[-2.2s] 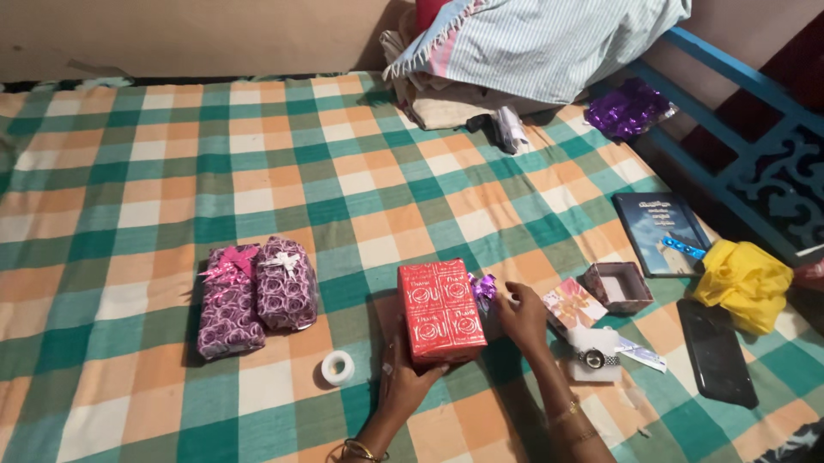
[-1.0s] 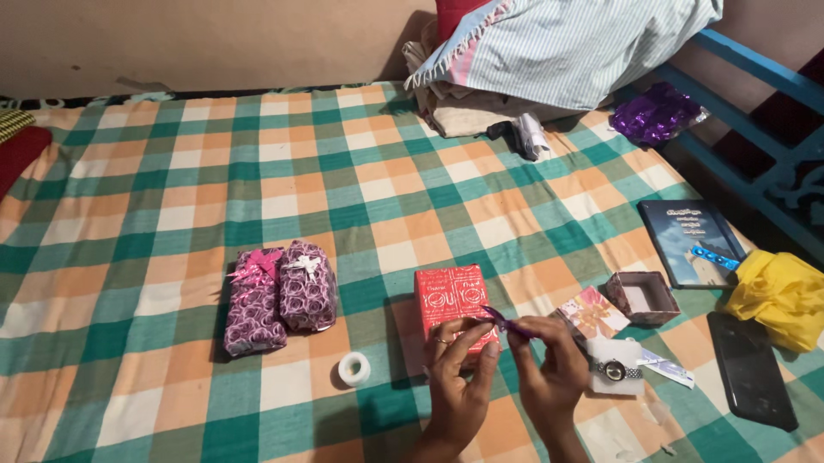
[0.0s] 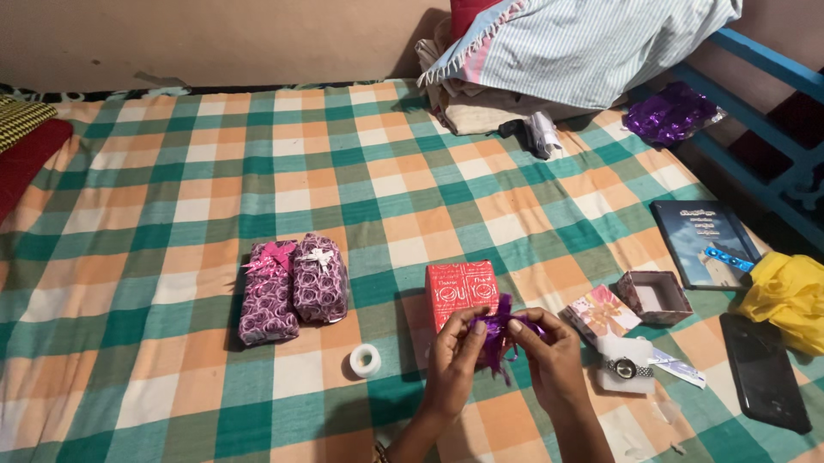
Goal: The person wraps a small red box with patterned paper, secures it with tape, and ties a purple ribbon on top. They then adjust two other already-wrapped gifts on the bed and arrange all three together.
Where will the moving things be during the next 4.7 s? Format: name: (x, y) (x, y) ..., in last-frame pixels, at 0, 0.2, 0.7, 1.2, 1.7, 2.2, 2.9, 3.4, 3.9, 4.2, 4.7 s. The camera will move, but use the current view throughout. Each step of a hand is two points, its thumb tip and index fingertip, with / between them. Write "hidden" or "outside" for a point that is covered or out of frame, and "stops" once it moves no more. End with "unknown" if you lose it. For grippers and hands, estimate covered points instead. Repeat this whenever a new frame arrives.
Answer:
red patterned gift box: (461, 298) (461, 298) (461, 298) (461, 298) (461, 298) (461, 298) (461, 298) (461, 298) (461, 298) (461, 298) (440, 325)
purple ribbon bow: (498, 328) (502, 319) (494, 329) (475, 307) (469, 285) (448, 287) (439, 283) (441, 285) (439, 294) (437, 290) (437, 280)
left hand: (480, 325)/(490, 317) (495, 333)/(497, 324) (491, 348)/(485, 334) (468, 343)/(471, 348) (468, 354)/(471, 367) (423, 299)/(418, 302) (438, 280)/(414, 287) (436, 280)/(409, 285) (433, 287)/(405, 291) (415, 285)/(397, 293) (402, 294)/(413, 293)
right hand: (516, 327)/(515, 320) (521, 323)/(520, 315) (509, 328)/(508, 323) (485, 301)/(487, 298) (484, 277)/(484, 277) (458, 274)/(455, 270) (444, 277)/(455, 252) (453, 295)/(465, 258) (465, 306)/(471, 287) (488, 300)/(495, 288) (490, 318)/(476, 304)

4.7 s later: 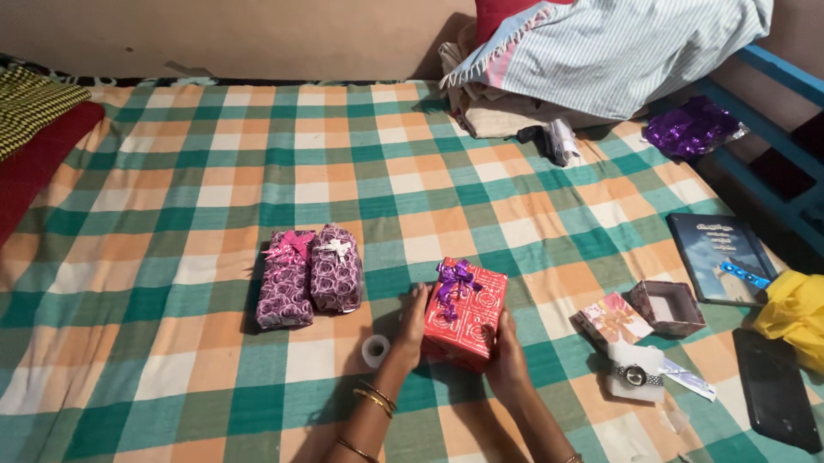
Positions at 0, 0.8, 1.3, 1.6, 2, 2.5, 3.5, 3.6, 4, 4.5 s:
purple ribbon bow: (455, 277) (450, 275) (449, 278) (447, 276) (449, 278) (447, 280) (454, 282) (451, 280) (451, 285) (452, 293)
left hand: (420, 287)/(430, 288) (458, 327)/(446, 326) (480, 360)/(465, 360) (474, 364)/(459, 370) (458, 356)/(447, 366) (452, 362)/(458, 355) (431, 343)/(405, 324) (430, 339)/(409, 324) (436, 347)/(419, 325) (438, 357)/(416, 333)
right hand: (506, 315)/(492, 301) (470, 311)/(470, 298) (478, 341)/(474, 331) (482, 348)/(482, 333) (479, 369)/(477, 356) (480, 374)/(483, 361) (501, 309)/(514, 282) (499, 299)/(505, 280) (494, 305)/(499, 288) (487, 315)/(498, 288)

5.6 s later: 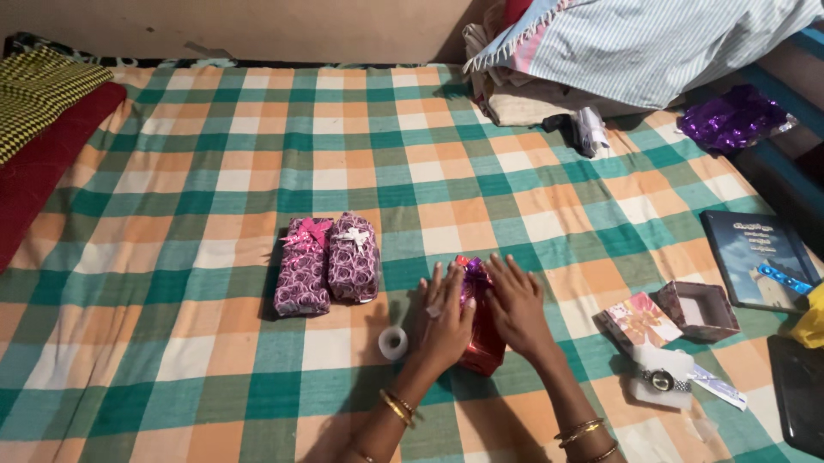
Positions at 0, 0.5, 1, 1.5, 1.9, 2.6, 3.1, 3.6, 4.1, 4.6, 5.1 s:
left hand: (470, 300)/(459, 265) (484, 303)/(471, 275) (448, 314)/(452, 288) (452, 347)/(454, 334) (441, 375)/(442, 370) (492, 392)/(499, 378) (477, 290)/(481, 291) (466, 290)/(478, 278) (476, 289)/(482, 280) (480, 295)/(483, 287) (481, 296)/(485, 287)
right hand: (490, 293)/(491, 261) (487, 304)/(495, 270) (495, 304)/(501, 275) (488, 336)/(476, 307) (511, 354)/(512, 348) (495, 356)/(492, 372) (523, 336)/(526, 340) (485, 296)/(486, 289) (487, 294)/(490, 286) (519, 302)/(522, 302) (575, 330)/(578, 330)

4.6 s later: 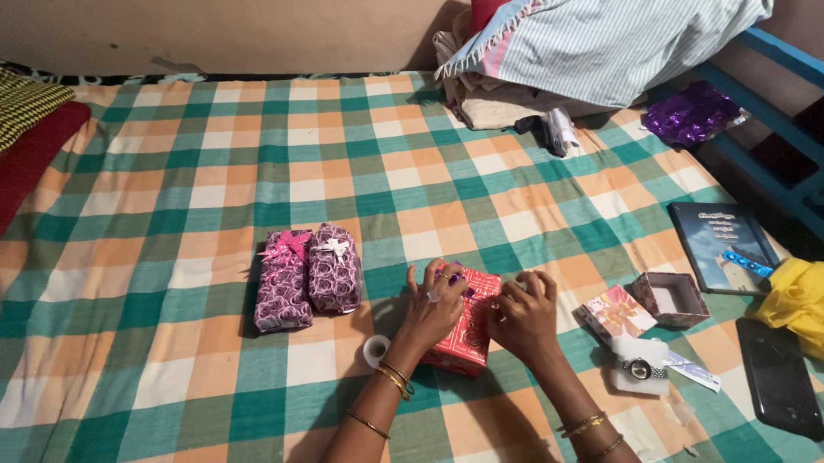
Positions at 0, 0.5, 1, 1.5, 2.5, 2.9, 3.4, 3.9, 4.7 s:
left hand: (460, 300)/(462, 292) (462, 301)/(465, 293) (458, 295)/(461, 283) (442, 295)/(461, 276) (425, 309)/(443, 287) (435, 307)/(449, 295) (452, 291)/(459, 284) stops
right hand: (498, 305)/(501, 305) (553, 328)/(556, 329) (614, 353)/(624, 358) (526, 319)/(527, 311) (477, 323)/(479, 304) (468, 317)/(469, 310) (492, 313)/(494, 310) (463, 305)/(468, 287) (464, 295)/(465, 284)

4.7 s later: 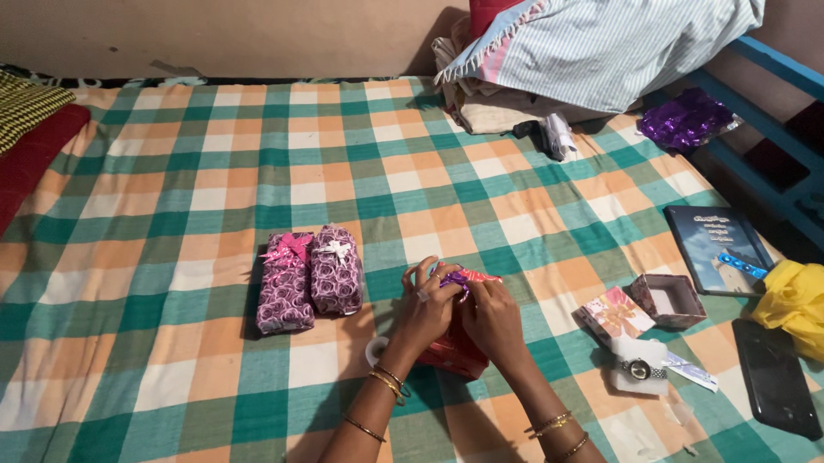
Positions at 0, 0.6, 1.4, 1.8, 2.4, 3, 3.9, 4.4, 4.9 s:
left hand: (450, 295)/(462, 288) (447, 295)/(461, 286) (447, 304)/(457, 301) (440, 301)/(453, 299) (445, 303)/(459, 293) (467, 303)/(468, 299) (470, 305)/(473, 300) (475, 305)/(473, 300) (477, 303)/(474, 301)
right hand: (467, 297)/(467, 286) (465, 299)/(468, 292) (490, 309)/(497, 317) (609, 339)/(610, 334) (477, 310)/(461, 280) (512, 311)/(509, 305) (479, 316)/(479, 297) (483, 315)/(489, 287) (476, 311)/(486, 285)

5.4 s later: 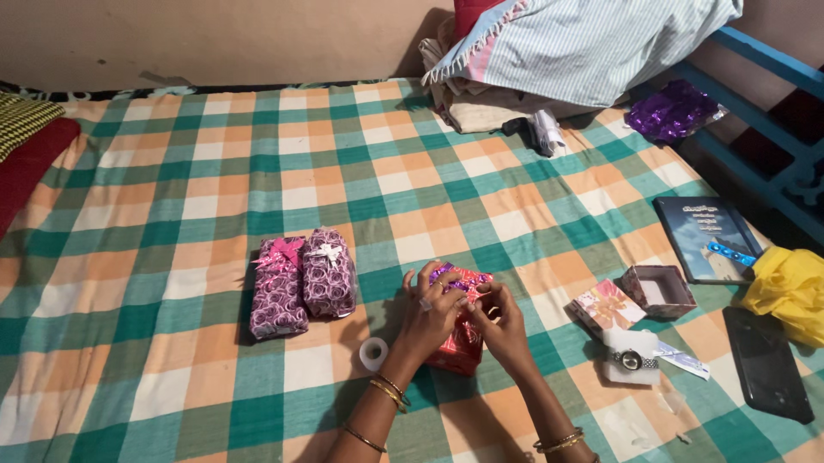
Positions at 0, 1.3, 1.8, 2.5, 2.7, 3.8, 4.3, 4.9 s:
left hand: (463, 303)/(461, 301) (459, 299)/(458, 296) (460, 299)/(459, 295) (452, 304)/(462, 299) (446, 306)/(460, 302) (452, 304)/(460, 304) (444, 302)/(452, 300) (431, 305)/(423, 296)
right hand: (467, 305)/(477, 287) (480, 309)/(469, 289) (483, 304)/(471, 294) (468, 301)/(472, 299) (471, 305)/(477, 308) (578, 339)/(582, 338) (607, 344)/(609, 341) (493, 308)/(481, 271)

